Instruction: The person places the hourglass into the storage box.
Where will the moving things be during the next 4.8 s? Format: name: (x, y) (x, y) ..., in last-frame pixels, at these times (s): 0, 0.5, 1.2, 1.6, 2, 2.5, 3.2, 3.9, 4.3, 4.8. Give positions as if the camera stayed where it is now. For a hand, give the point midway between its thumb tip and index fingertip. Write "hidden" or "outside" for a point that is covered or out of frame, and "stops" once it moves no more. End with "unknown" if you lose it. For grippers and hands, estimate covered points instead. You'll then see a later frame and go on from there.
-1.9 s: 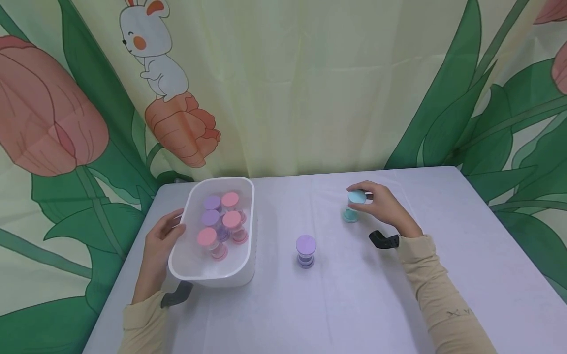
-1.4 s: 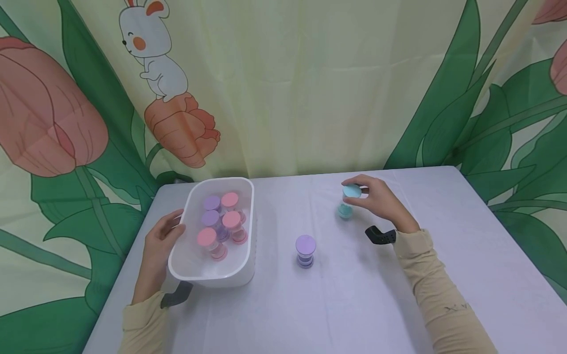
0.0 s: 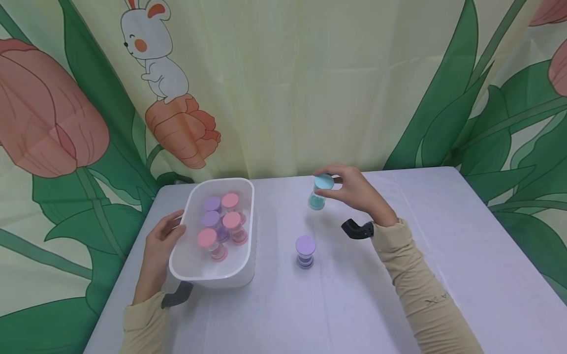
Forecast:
teal hourglass: (320, 192) (310, 192) (296, 193) (286, 194) (279, 196) (268, 197) (250, 201) (236, 207) (230, 213) (222, 220)
right hand: (319, 186) (307, 188) (292, 188) (282, 190) (274, 192) (262, 193) (244, 196) (228, 204) (220, 209) (212, 216)

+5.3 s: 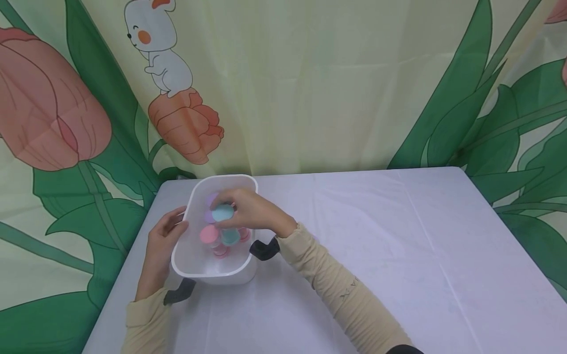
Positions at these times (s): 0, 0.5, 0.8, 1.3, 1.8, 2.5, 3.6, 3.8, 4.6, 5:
teal hourglass: (226, 224) (227, 229) (229, 234) (230, 237) (231, 238) (230, 256) stops
right hand: (216, 222) (217, 227) (220, 234) (224, 236) (226, 238) (222, 237) (237, 225) (247, 225) (278, 228) (289, 234)

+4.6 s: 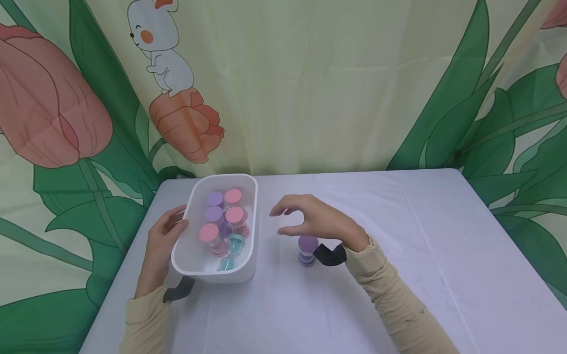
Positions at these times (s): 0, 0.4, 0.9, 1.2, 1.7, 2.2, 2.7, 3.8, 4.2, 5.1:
purple hourglass: (307, 250) (307, 250) (307, 250) (307, 250) (308, 248) (304, 242) (290, 231) (262, 220) (261, 219) (224, 221)
right hand: (278, 227) (289, 233) (298, 239) (300, 244) (302, 250) (302, 244) (287, 231) (252, 220) (251, 217) (216, 219)

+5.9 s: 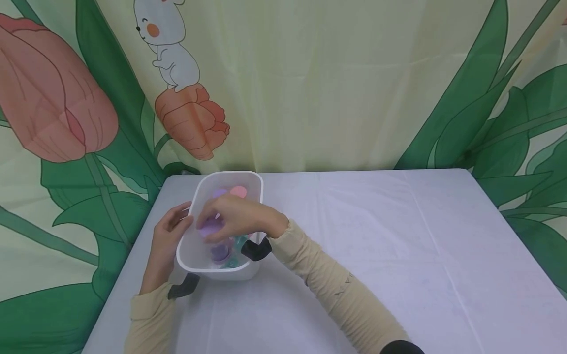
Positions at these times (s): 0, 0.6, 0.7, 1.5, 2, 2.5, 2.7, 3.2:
purple hourglass: (215, 240) (211, 247) (210, 247) (208, 250) (209, 252) stops
left hand: (193, 209) (193, 209) (193, 209) (193, 209) (193, 209) (193, 209) (191, 207) (184, 199)
right hand: (205, 236) (200, 247) (199, 248) (199, 255) (200, 257) (200, 253) (201, 247) (225, 222)

